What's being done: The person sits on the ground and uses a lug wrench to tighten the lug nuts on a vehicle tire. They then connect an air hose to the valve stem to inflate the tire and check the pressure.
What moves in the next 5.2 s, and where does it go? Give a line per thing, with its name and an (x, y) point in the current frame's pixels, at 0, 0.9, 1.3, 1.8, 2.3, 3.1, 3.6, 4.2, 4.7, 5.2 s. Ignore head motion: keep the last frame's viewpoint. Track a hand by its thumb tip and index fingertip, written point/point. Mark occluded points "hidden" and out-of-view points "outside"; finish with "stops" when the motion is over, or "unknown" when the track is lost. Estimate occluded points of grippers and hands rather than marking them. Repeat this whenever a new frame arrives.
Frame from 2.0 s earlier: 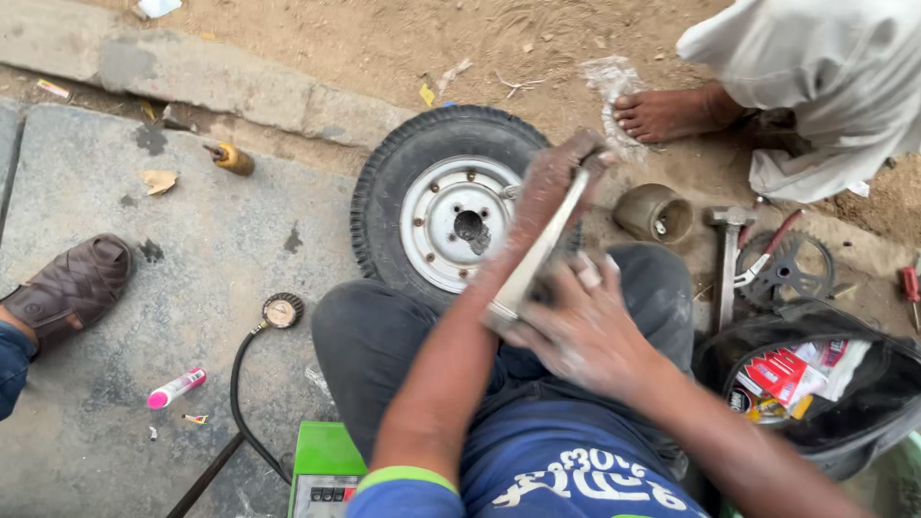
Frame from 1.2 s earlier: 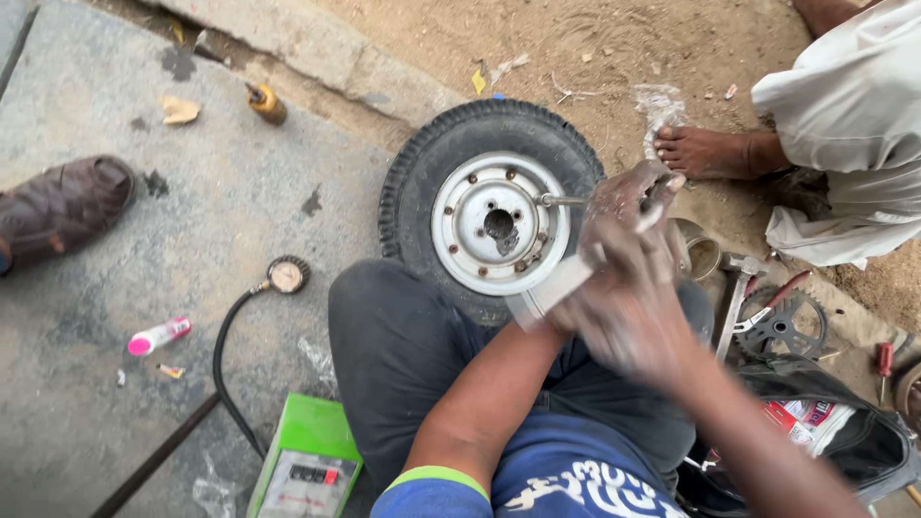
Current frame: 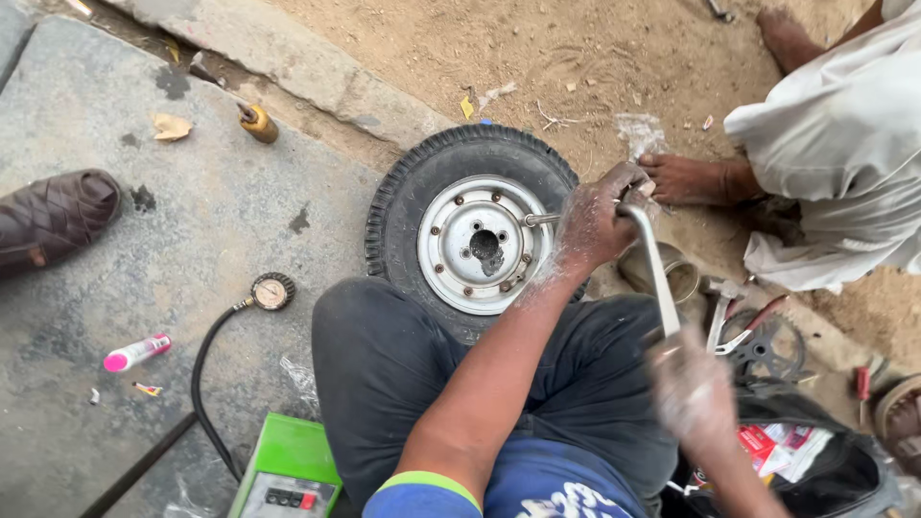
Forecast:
L-shaped metal lug wrench: (648, 252) (572, 223) (701, 244) (676, 216) (651, 214) (607, 183) (574, 211) (498, 194) (583, 206) (606, 145)
left hand: (649, 197)/(643, 184) (695, 249)/(673, 227) (689, 250)/(672, 187) (669, 232)/(658, 178) (643, 213)/(645, 198) (575, 198)/(589, 162) (575, 163)/(571, 132) (587, 173)/(592, 144) (599, 176)/(595, 137) (594, 179)/(601, 148)
right hand: (669, 357)/(680, 338) (533, 152)/(552, 131) (770, 135)/(763, 148) (707, 206)/(742, 196) (699, 171)/(709, 180) (681, 172)/(676, 171) (569, 322)/(590, 288) (428, 91)/(455, 84) (531, 346)/(536, 314) (549, 38)/(569, 50)

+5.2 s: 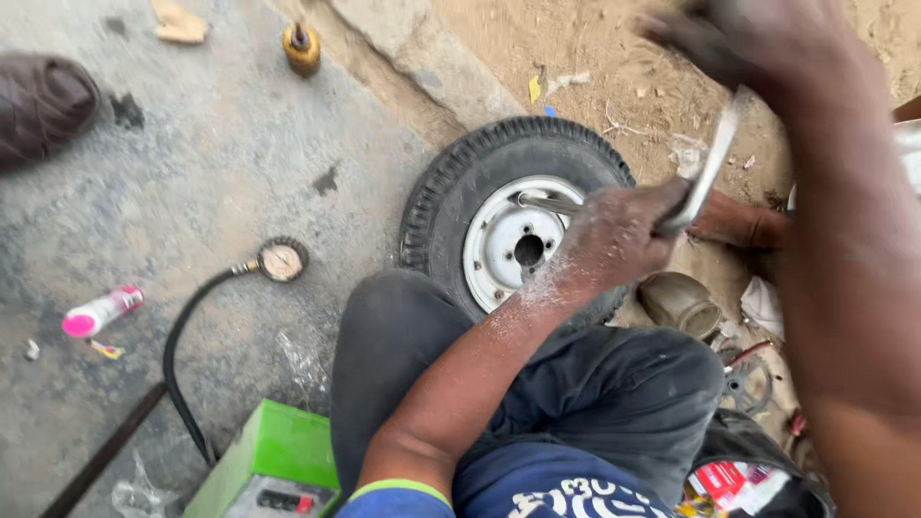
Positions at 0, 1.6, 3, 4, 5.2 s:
L-shaped metal lug wrench: (698, 194) (620, 260) (632, 333) (561, 254) (585, 372)
left hand: (679, 229)/(697, 199) (666, 257)/(651, 237) (646, 356)/(646, 347) (654, 377)/(662, 361) (662, 379)/(641, 364)

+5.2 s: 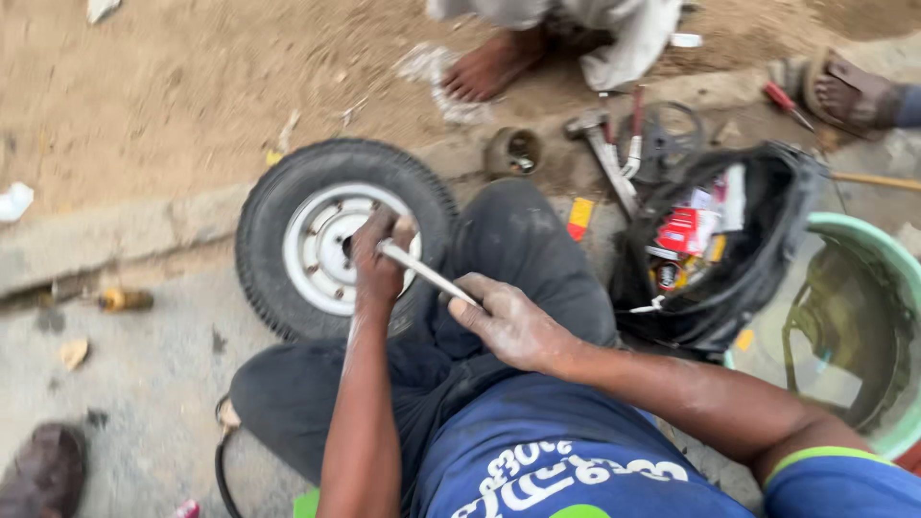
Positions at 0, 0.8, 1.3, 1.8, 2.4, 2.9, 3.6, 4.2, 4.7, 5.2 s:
L-shaped metal lug wrench: (417, 268) (674, 99) (534, 222) (532, 199) stops
left hand: (413, 225)/(408, 229) (314, 276)/(296, 252) (277, 334)/(267, 321) (369, 317)/(357, 300) (365, 344)/(352, 327) (331, 328)/(308, 324) (312, 275)/(238, 321) (415, 284)/(349, 247) (353, 305)/(350, 290) (356, 286)/(355, 283)
right hand: (453, 304)/(449, 303) (765, 188)/(731, 192) (568, 223)/(587, 217) (557, 315)/(557, 311) (578, 348)/(578, 330) (558, 334)/(563, 325) (588, 345)/(595, 338) (620, 328)/(626, 321) (548, 262)/(552, 255) (459, 250)/(460, 241)

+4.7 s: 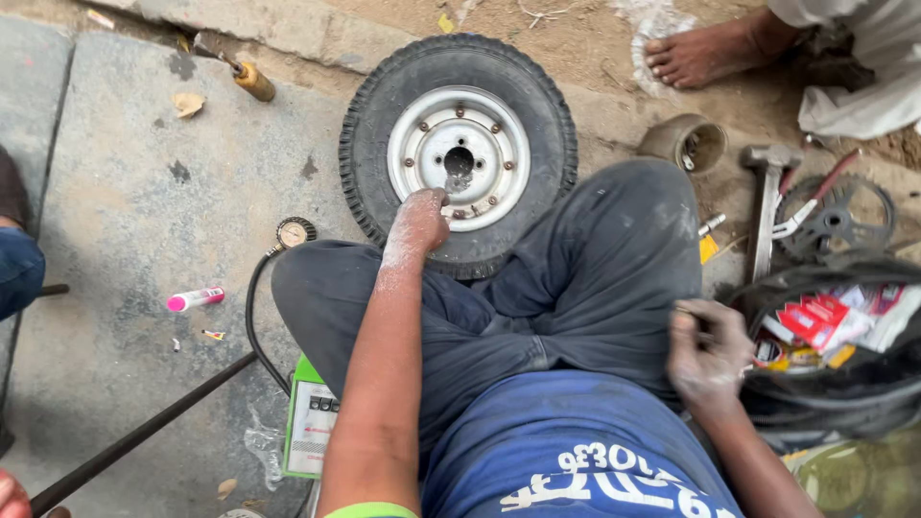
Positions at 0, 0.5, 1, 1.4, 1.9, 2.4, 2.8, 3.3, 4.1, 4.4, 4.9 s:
small metal valve tool: hidden (607, 251) (539, 198) (482, 179) (482, 180) (473, 189) (467, 181) (460, 173) (464, 179) stops
left hand: (443, 219)/(449, 203) (458, 204)/(458, 201) (470, 219)/(453, 192) (463, 212)/(449, 184) (467, 205)/(453, 179) (473, 206)/(457, 180) stops
right hand: (681, 316)/(689, 311) (597, 242)/(604, 235) (525, 202)/(532, 192) (481, 193)/(480, 180) (493, 193)/(480, 176) (487, 182)/(473, 179) (471, 188)/(476, 165) (459, 181)/(470, 162) (470, 168)/(464, 160) (481, 175)/(488, 161) (486, 176)/(469, 171)

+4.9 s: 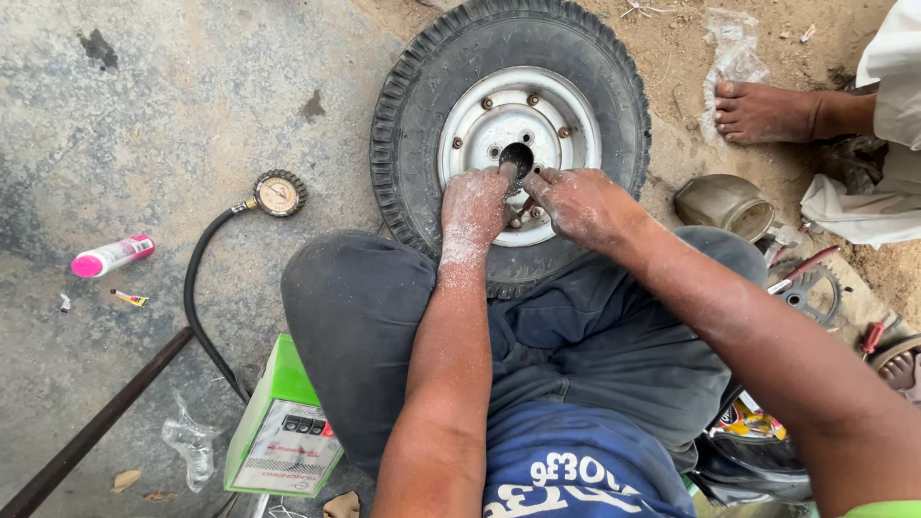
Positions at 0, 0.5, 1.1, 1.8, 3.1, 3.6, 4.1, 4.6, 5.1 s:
tan air hose with brass chuck: hidden hidden hidden outside outside (883, 451) (876, 451) outside (717, 495)
small metal valve tool: (527, 193) (522, 193) (683, 190) hidden hidden hidden hidden hidden hidden
right hand: (550, 198)/(527, 179) (523, 194)/(542, 183) (696, 167)/(722, 167) (667, 505)/(660, 499) (892, 395)/(868, 395) (819, 359)/(807, 345) (833, 359)/(846, 371) (892, 426)/outside (564, 276)/(563, 244)

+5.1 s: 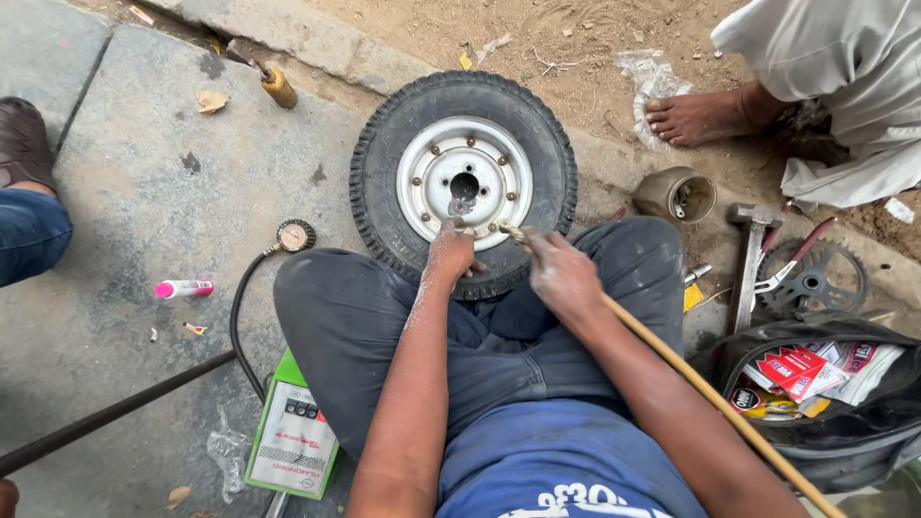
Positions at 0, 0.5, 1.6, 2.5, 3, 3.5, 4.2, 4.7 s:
tan air hose with brass chuck: (633, 324) (588, 298) (577, 280) (595, 287) (598, 266) (607, 254) (599, 261) (592, 270)
right hand: (530, 248)/(524, 227) (493, 245)/(487, 229) (486, 236)/(485, 224) (503, 227)/(502, 217) (500, 223)/(499, 214) (503, 221)/(501, 210) (499, 229)/(496, 218) (496, 234)/(492, 220)

